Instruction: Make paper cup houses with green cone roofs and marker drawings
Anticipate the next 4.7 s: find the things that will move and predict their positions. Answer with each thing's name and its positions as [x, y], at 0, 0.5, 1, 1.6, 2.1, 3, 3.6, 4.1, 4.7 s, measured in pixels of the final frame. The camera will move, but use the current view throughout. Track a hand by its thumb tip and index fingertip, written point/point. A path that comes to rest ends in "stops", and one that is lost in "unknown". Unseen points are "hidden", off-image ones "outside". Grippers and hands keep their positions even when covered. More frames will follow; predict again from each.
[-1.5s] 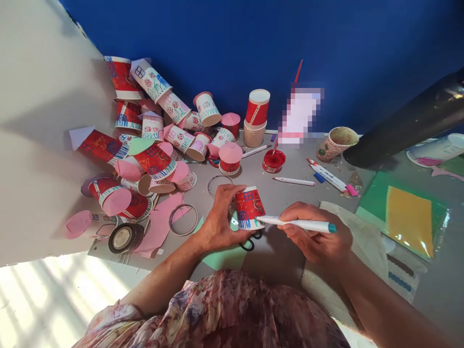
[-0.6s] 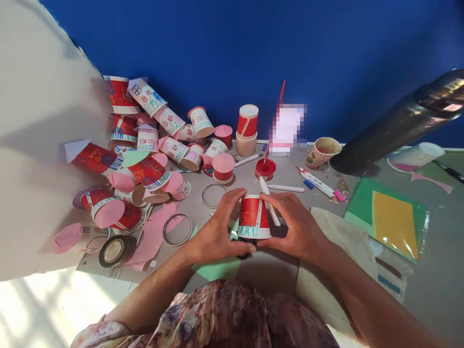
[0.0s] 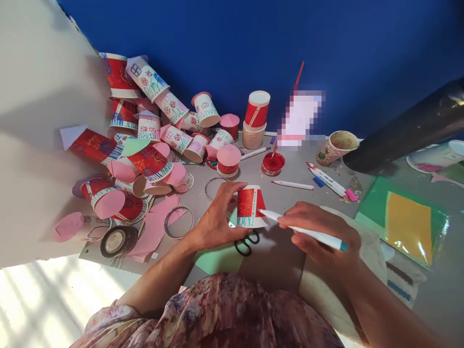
red paper cup with teal grass drawing: [250, 207] [252, 209] [257, 207] [262, 212] [263, 211] [262, 211] [269, 211] [262, 213] [255, 210]
white marker with teal end: [303, 229] [300, 232] [311, 230] [323, 225] [327, 222] [328, 226] [296, 198] [289, 199] [300, 237]
left hand: [254, 231]/[250, 187] [254, 233]/[252, 190] [255, 234]/[250, 190] [258, 237]/[252, 192] [261, 241]/[250, 194] [260, 240]/[251, 194] [262, 250]/[255, 193] [262, 244]/[257, 190] [261, 236]/[256, 188]
right hand: [289, 238]/[279, 223] [284, 231]/[277, 229] [292, 228]/[285, 229] [304, 224]/[295, 228] [313, 222]/[304, 227] [313, 223]/[302, 227] [282, 249]/[284, 185] [271, 241]/[276, 189] [281, 239]/[274, 237]

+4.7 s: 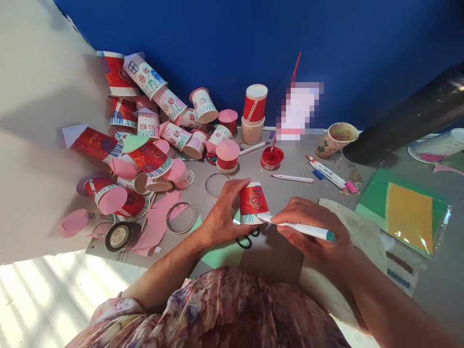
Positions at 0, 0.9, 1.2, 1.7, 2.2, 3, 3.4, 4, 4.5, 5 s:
red paper cup with teal grass drawing: [254, 203] [259, 204] [260, 205] [261, 206] [263, 207] [257, 203] [256, 199] [256, 201] [251, 201] [251, 202]
white marker with teal end: [297, 226] [310, 219] [314, 220] [325, 215] [322, 211] [315, 223] [322, 215] [323, 213] [303, 224] [306, 216]
right hand: [279, 229]/[272, 227] [292, 221]/[285, 224] [297, 220]/[287, 222] [309, 213]/[297, 220] [310, 211]/[297, 213] [291, 223]/[287, 223] [298, 211]/[293, 211] [301, 210]/[295, 210] [283, 223]/[280, 221] [286, 213]/[282, 215]

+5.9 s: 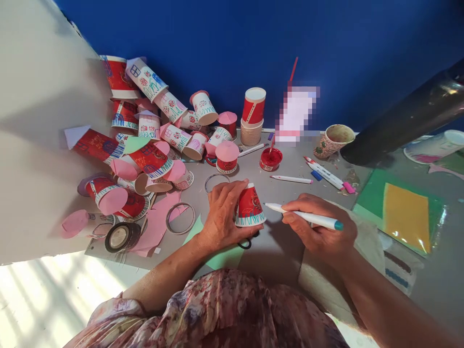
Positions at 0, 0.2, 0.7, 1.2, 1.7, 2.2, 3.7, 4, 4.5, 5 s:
red paper cup with teal grass drawing: [249, 205] [248, 205] [248, 208] [254, 212] [264, 209] [250, 196] [251, 202] [253, 203] [250, 203] [248, 203]
white marker with teal end: [304, 216] [295, 227] [297, 219] [279, 194] [283, 192] [308, 214] [303, 221] [304, 210] [295, 225] [293, 225]
left hand: [265, 228]/[250, 183] [263, 226]/[250, 182] [265, 229]/[251, 185] [269, 247]/[252, 184] [261, 245]/[253, 184] [254, 219]/[240, 176] [256, 222]/[246, 182] stops
right hand: [284, 212]/[281, 214] [277, 225]/[274, 225] [277, 218]/[273, 218] [266, 236]/[267, 186] [274, 240]/[273, 182] [293, 215]/[283, 206] [286, 223]/[276, 216] [287, 210]/[280, 205] [277, 227]/[269, 220] [278, 225]/[269, 218]

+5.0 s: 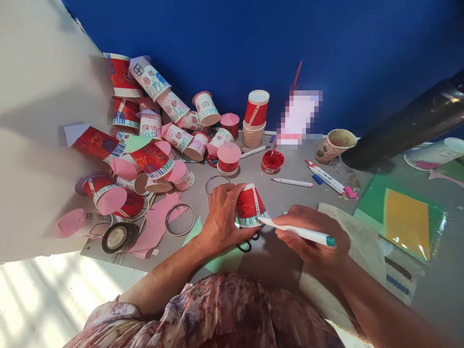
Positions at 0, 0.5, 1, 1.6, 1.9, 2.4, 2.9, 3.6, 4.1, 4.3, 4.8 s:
red paper cup with teal grass drawing: [250, 206] [249, 208] [248, 209] [249, 209] [255, 216] [263, 210] [252, 202] [252, 205] [251, 206] stops
white marker with teal end: [297, 230] [296, 224] [286, 226] [293, 218] [277, 197] [287, 193] [314, 219] [309, 222] [307, 221] [299, 225] [301, 223]
left hand: [257, 223]/[247, 186] [258, 226]/[249, 187] [256, 225]/[251, 188] [257, 225]/[251, 187] [265, 237]/[257, 188] [260, 243]/[251, 184] [250, 222]/[244, 182] [248, 223]/[249, 185] [247, 224]/[250, 187] [249, 226]/[252, 189] [255, 227]/[251, 190]
right hand: [281, 229]/[273, 222] [277, 225]/[270, 218] [271, 227]/[264, 220] [276, 219]/[268, 209] [262, 240]/[264, 190] [280, 239]/[277, 184] [296, 220]/[289, 210] [291, 222]/[284, 217] [289, 221]/[284, 218] [281, 225]/[276, 221] [284, 222]/[279, 219]

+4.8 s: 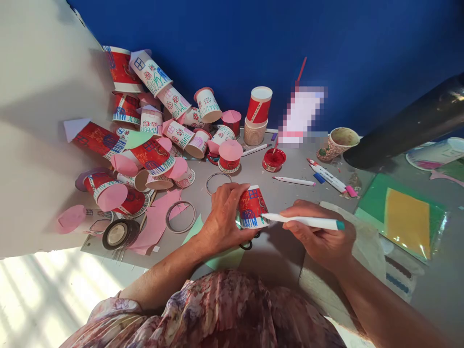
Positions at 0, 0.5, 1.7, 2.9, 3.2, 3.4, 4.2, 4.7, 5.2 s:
red paper cup with teal grass drawing: [253, 207] [255, 209] [258, 202] [261, 213] [263, 212] [260, 203] [246, 201] [256, 200] [261, 189]
white marker with teal end: [303, 220] [305, 215] [323, 206] [292, 218] [329, 219] [312, 216] [279, 198] [281, 192] [281, 192]
left hand: [256, 225]/[253, 187] [260, 227]/[255, 189] [257, 222]/[250, 183] [250, 229]/[263, 188] [258, 234]/[254, 186] [257, 235]/[247, 179] [239, 225]/[251, 194] [253, 216]/[240, 178] [255, 208]/[248, 170]
right hand: [287, 220]/[281, 217] [288, 213]/[281, 210] [311, 203]/[299, 201] [264, 238]/[269, 191] [288, 232]/[294, 177] [284, 224]/[282, 182] [270, 213]/[268, 190] [280, 201]/[269, 193] [273, 203]/[267, 202]

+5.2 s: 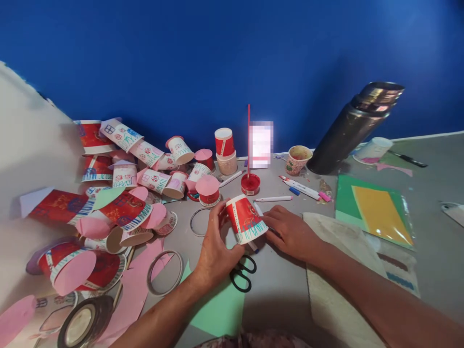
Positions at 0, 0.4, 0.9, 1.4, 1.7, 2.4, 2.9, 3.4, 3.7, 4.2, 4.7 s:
red paper cup with teal grass drawing: [245, 218] [241, 219] [244, 221] [244, 222] [247, 224] [250, 226] [243, 237] [244, 235] [237, 230] [230, 230] [217, 221]
left hand: [245, 240]/[228, 203] [247, 239]/[227, 205] [249, 242]/[228, 206] [249, 245]/[227, 205] [246, 249]/[232, 204] [235, 242]/[234, 207] [240, 240]/[235, 213] [246, 240]/[237, 214] [231, 231]/[235, 217] [226, 224]/[232, 219] [210, 214]/[217, 211]
right hand: [263, 229]/[257, 228] [261, 230]/[255, 226] [262, 228]/[257, 231] [264, 228]/[262, 230] [259, 236]/[256, 208] [259, 238]/[262, 199] [254, 264]/[252, 209] [254, 263]/[252, 208] [261, 234]/[257, 210] [260, 235]/[261, 218] [282, 199]/[277, 194]

